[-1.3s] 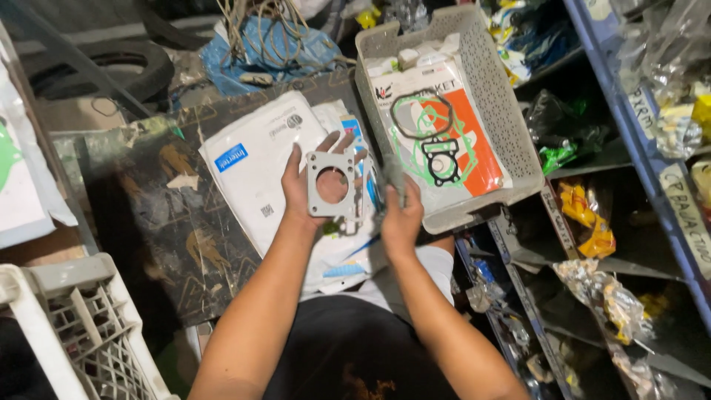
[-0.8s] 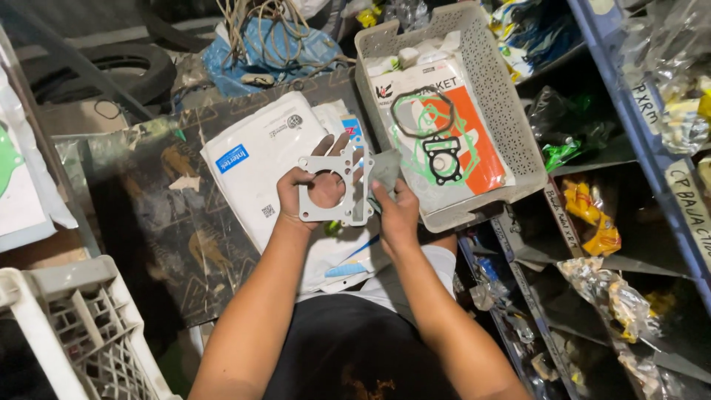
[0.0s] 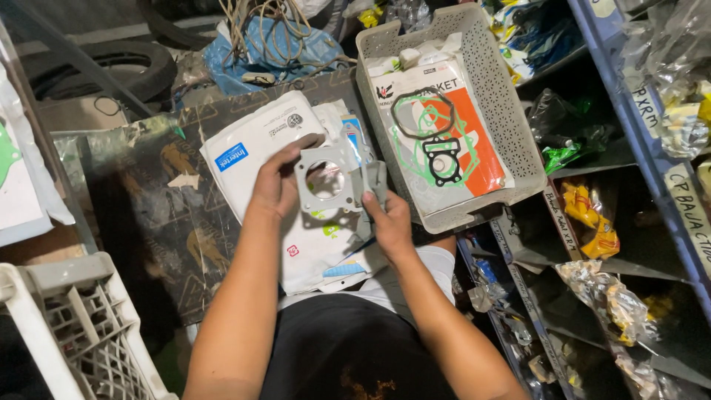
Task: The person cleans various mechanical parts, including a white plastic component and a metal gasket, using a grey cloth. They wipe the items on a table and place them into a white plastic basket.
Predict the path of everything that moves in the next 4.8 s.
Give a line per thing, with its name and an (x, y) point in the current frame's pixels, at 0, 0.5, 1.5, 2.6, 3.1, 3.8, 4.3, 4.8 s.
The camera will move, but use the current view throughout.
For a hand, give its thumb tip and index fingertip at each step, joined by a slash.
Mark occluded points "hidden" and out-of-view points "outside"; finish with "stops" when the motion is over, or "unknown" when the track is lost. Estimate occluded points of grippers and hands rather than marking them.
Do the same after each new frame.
silver metal gasket: (330, 181) (336, 194) (352, 207) (324, 164) (352, 165) (352, 157) (440, 151) (438, 150)
grey cloth: (370, 193) (408, 184) (424, 160) (346, 198) (358, 201) (360, 190) (342, 170) (344, 151)
left hand: (293, 152)/(309, 134) (345, 165)/(331, 159) (369, 188)/(359, 180) (295, 135)/(301, 142) (332, 145)/(334, 153) (335, 145)/(336, 141) (428, 177)/(416, 143) (339, 160)/(327, 138)
right hand: (363, 196)/(364, 201) (431, 181)/(421, 181) (447, 153)/(429, 147) (359, 190)/(361, 180) (364, 178)/(362, 173) (376, 181)/(377, 172) (473, 174)/(484, 159) (418, 188)/(417, 180)

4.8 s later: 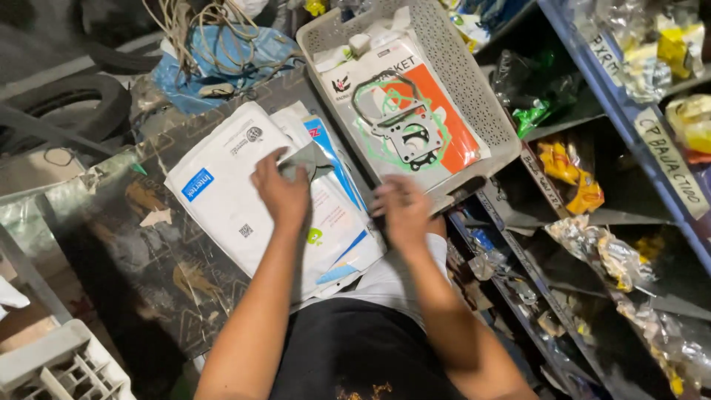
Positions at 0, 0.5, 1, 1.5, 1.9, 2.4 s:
grey cloth: (304, 162) (315, 191) (320, 221) (298, 241) (317, 224) (325, 205)
white plastic package with blue label: (264, 200) (264, 200) (264, 200) (264, 200) (275, 208) (296, 189)
left hand: (304, 170)/(287, 150) (282, 200)/(273, 186) (296, 207)/(277, 185) (283, 206)/(270, 189) (225, 235)/(217, 236) (258, 225)/(238, 215)
right hand: (387, 186)/(385, 178) (313, 219)/(314, 208) (319, 247)/(317, 222) (304, 267)/(294, 238) (325, 250)/(317, 228) (329, 217)/(325, 197)

